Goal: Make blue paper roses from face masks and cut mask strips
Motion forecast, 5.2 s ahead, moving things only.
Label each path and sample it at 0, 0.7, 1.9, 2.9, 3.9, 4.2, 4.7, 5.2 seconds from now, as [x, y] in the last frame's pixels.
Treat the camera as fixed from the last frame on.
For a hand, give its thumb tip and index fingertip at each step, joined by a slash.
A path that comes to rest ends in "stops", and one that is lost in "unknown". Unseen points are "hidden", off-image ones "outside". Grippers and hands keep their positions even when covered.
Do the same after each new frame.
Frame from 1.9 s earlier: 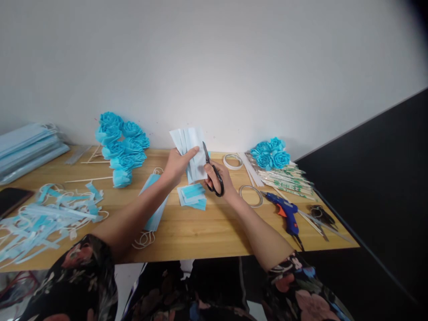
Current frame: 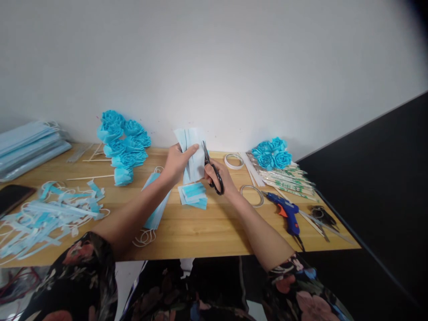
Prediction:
light blue face mask sheet: [191, 152] [194, 155] [195, 156] [193, 159] stops

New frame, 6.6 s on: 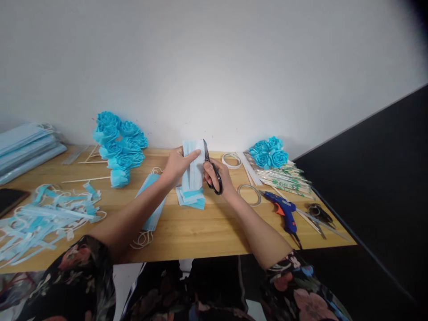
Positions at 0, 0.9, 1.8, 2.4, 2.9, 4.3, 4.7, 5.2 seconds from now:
light blue face mask sheet: [193, 164] [193, 165] [193, 165] [196, 166] [198, 151] [221, 155] [217, 158] [213, 161]
black scissors: [211, 167] [210, 166] [212, 165] [227, 160] [228, 158] [230, 161] [226, 163] [222, 165]
trimmed mask edge strip: hidden hidden hidden hidden [217, 184] [103, 129] hidden hidden
left hand: [201, 151]/[196, 154] [202, 152]/[196, 157] [202, 151]/[197, 154] [203, 152]/[207, 153] [206, 135]/[202, 138] [91, 114]/[96, 112] [101, 202]/[108, 194] unknown
right hand: [204, 161]/[208, 173] [203, 160]/[207, 174] [206, 159]/[208, 174] [240, 141]/[209, 154] [220, 154]/[215, 147] [223, 156]/[224, 158] unknown

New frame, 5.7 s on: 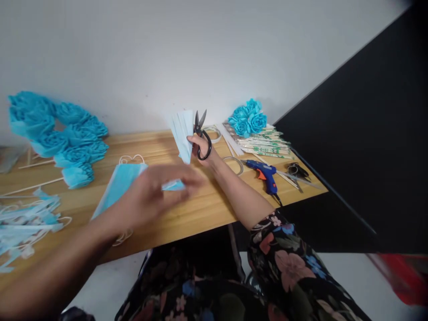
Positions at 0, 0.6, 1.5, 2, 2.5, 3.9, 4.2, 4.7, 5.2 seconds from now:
light blue face mask sheet: [183, 134] [163, 132] [170, 149] [167, 150] [167, 141] [176, 135] [171, 136] [172, 140] [168, 142]
black scissors: [201, 137] [195, 132] [174, 166] stops
right hand: [186, 136]/[184, 130] [186, 126]/[187, 123] [181, 127]/[189, 143] [186, 127]/[192, 144] [180, 131]/[189, 147] [196, 121]/[188, 137] [173, 139]/[177, 145] [171, 143]/[175, 152] [170, 141]/[178, 159]

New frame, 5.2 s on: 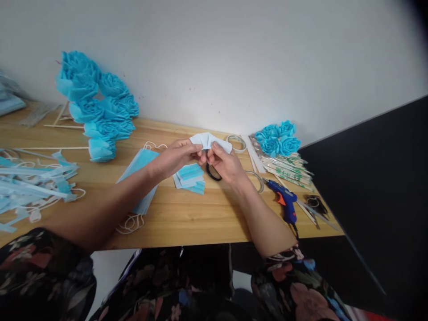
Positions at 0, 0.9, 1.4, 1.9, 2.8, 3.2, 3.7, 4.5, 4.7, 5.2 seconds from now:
light blue face mask sheet: [209, 141] [200, 133] [189, 136] [196, 154] [192, 160] stops
left hand: [205, 146]/[200, 158] [198, 135]/[194, 146] [202, 136]/[201, 150] [198, 134]/[196, 124] [204, 143]/[197, 146] [207, 141]/[199, 145] [202, 132]/[198, 139] [207, 139]/[200, 145] [208, 138]/[199, 145] [202, 132]/[195, 141]
right hand: [213, 141]/[210, 161] [225, 133]/[213, 153] [206, 149]/[207, 128] [210, 144]/[204, 145] [204, 147]/[201, 152] [206, 146]/[201, 150] [212, 141]/[206, 144] [204, 146]/[203, 152] [205, 146]/[204, 153] [208, 144]/[202, 148]

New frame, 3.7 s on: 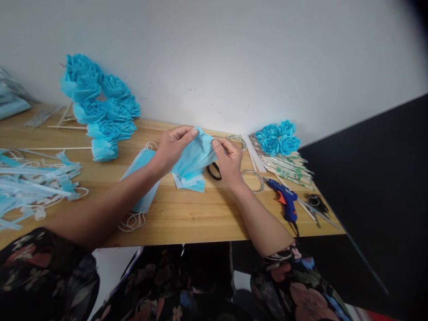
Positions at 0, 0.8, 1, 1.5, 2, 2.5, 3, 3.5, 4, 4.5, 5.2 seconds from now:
light blue face mask sheet: [195, 155] [194, 161] [194, 161] [195, 158] [193, 156] [194, 153] [193, 157] [193, 157] [196, 151] [202, 143] [213, 141]
left hand: [202, 131]/[198, 138] [208, 139]/[201, 145] [208, 138]/[200, 144] [203, 132]/[195, 140] [206, 137]/[198, 138] [203, 133]/[192, 140] [207, 142]/[200, 141] [207, 139]/[198, 142] [194, 125]/[185, 130] [200, 131]/[199, 137] [204, 138]/[199, 142]
right hand: [213, 140]/[206, 143] [205, 146]/[203, 152] [206, 145]/[204, 152] [209, 143]/[203, 147] [206, 143]/[204, 144] [211, 140]/[209, 143] [205, 144]/[204, 145] [205, 145]/[204, 148] [217, 136]/[214, 146] [219, 134]/[224, 152] [234, 131]/[233, 148]

